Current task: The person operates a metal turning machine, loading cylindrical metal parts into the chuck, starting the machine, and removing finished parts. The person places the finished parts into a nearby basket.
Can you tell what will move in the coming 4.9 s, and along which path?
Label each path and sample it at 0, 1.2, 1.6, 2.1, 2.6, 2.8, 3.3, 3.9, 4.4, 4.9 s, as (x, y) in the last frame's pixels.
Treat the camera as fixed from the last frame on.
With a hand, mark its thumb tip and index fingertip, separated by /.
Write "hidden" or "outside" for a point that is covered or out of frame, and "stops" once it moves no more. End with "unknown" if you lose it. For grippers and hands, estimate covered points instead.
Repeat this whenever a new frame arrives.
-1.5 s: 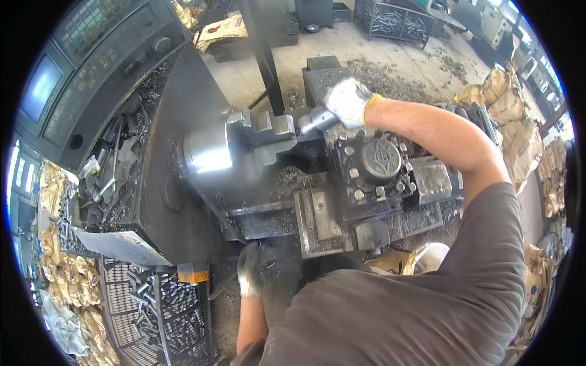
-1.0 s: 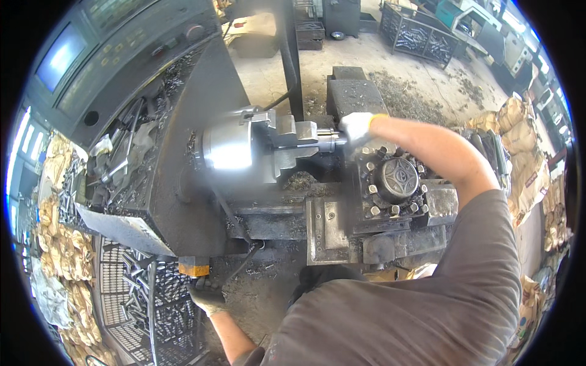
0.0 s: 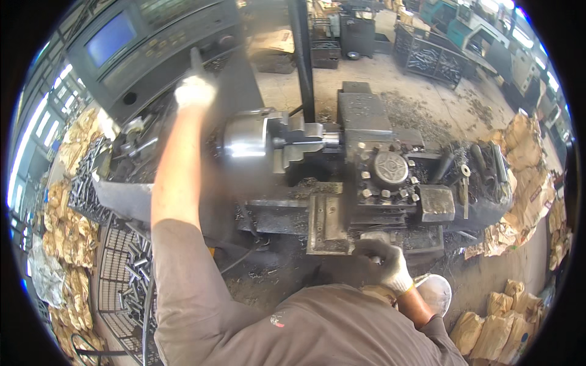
left hand: (210, 73)/(192, 51) outside outside outside outside outside outside unknown
right hand: (359, 259)/(358, 245) outside outside unknown

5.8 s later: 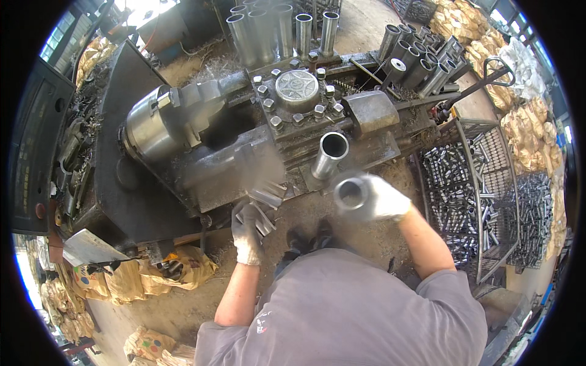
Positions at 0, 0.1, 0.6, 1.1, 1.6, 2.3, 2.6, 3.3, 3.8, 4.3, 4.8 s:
steel tube: (329, 156) (329, 156) (238, 229) (223, 215) (221, 69) (235, 92) (233, 90) (234, 86) (234, 86) hidden hidden
steel tube: (352, 195) (367, 172) (330, 153) (330, 153) (330, 153) (330, 153) (330, 153) (330, 153) (331, 155) (285, 335) outside
steel half sleeve: (267, 194) (267, 194) (267, 194) (243, 185) (225, 63) hidden hidden hidden hidden hidden hidden
steel half sleeve: (260, 219) (266, 199) (230, 246) hidden hidden hidden hidden hidden hidden hidden hidden
left hand: (253, 205)/(248, 197) (293, 199)/(259, 175) (203, 222)/(215, 210) (187, 212)/(209, 191) (196, 198)/(200, 185) (168, 275)/(176, 273) (169, 268)/(174, 268) (59, 171)/(41, 174) (298, 282)/(291, 280) (328, 342)/(324, 342) (420, 316)/(414, 312)
right hand: (344, 209)/(336, 186) (355, 189)/(344, 160) (342, 181)/(339, 166) (243, 187)/(251, 184) (253, 64)/(228, 46) (244, 102)/(248, 92) (243, 85)/(234, 63) (389, 158)/(389, 141) (336, 173)/(331, 144) (295, 330)/(282, 325) outside

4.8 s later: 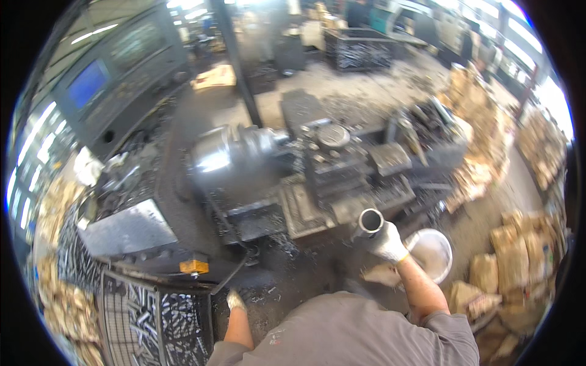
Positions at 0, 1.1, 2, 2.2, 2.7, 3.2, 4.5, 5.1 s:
steel tube: (277, 138) (264, 150) (282, 142) (279, 146) (305, 66) (303, 223) hidden hidden
steel tube: (368, 225) (358, 190) (358, 190) (358, 190) (358, 190) (358, 190) (259, 201) (286, 130)
steel half sleeve: hidden hidden hidden hidden (322, 79) (314, 225) (274, 196) (291, 134)
left hand: (231, 283)/(238, 284) (270, 259)/(269, 259) (239, 165)/(225, 139) (236, 156)/(229, 125) (234, 143)/(214, 125) (298, 212)/(295, 210) (243, 199)/(260, 197) (242, 257)/(244, 255)
right hand: (356, 237)/(363, 225) (302, 161)/(295, 156) (297, 145)/(292, 149) (293, 153)/(294, 148) (317, 92)/(323, 67) (309, 250)/(320, 237) (281, 199)/(286, 195) (306, 135)/(300, 128)

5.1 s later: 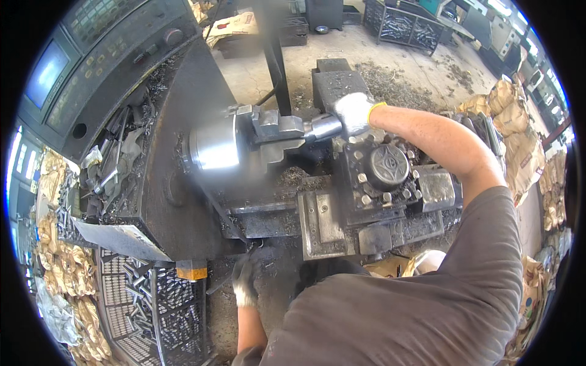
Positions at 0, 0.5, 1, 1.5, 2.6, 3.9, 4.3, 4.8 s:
steel tube: (324, 126) (311, 132) (311, 135) (311, 135) hidden hidden hidden hidden
left hand: (246, 261)/(248, 255) (188, 282)/(198, 284) (184, 281)/(173, 278) (156, 79)/(129, 60) outside outside outside outside
right hand: (347, 133)/(340, 120) (324, 147)/(321, 131) (387, 119)/(386, 100) (370, 253)/(366, 239) outside unknown

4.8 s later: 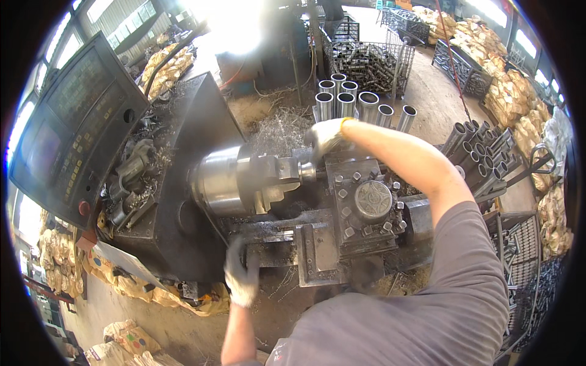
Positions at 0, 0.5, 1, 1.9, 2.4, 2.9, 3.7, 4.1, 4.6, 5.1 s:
steel tube: (307, 171) (304, 173) (288, 238) (378, 265) stops
steel tube: (368, 106) (368, 106) (368, 106) (368, 106) (364, 115) (302, 216) (306, 264) (301, 159) (305, 170) (296, 167)
steel half sleeve: hidden hidden (314, 223) (324, 268) (324, 268) (324, 268) (306, 264) (310, 156) hidden hidden
left hand: (251, 254)/(239, 238) (244, 198)/(220, 173) (287, 249)/(270, 214) (271, 247)/(296, 245) (272, 266)/(294, 243) (261, 246)/(288, 242) (264, 253)/(292, 241) (288, 226)/(288, 217) (196, 310)/(206, 304) (193, 304)/(200, 308)
right hand: (308, 160)/(311, 154) (318, 191)/(325, 178) (321, 257)/(324, 216) (364, 273)/(368, 256) (372, 115)/(370, 96) (332, 262)/(329, 252) (292, 286)/(304, 267) (333, 164)/(313, 139) (316, 190)/(306, 169) (305, 181)/(303, 170)

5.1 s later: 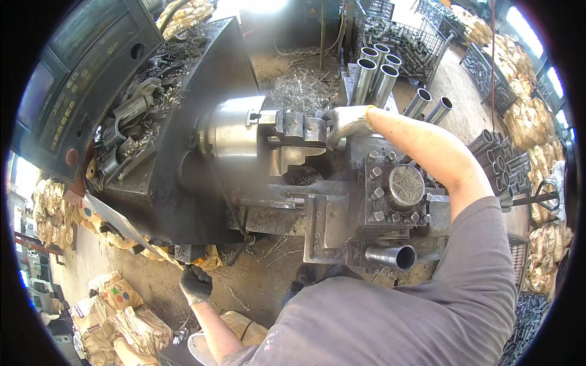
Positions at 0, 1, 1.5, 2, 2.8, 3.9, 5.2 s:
steel tube: (391, 256) (391, 256) (391, 256) (289, 352) outside stops
left hand: (183, 264)/(190, 269) (113, 119)/(95, 107) (277, 262)/(269, 252) outside outside outside unknown
right hand: (330, 147)/(326, 134) (463, 223)/(465, 205) (417, 256)/(420, 221) (293, 340)/(288, 335) outside unknown

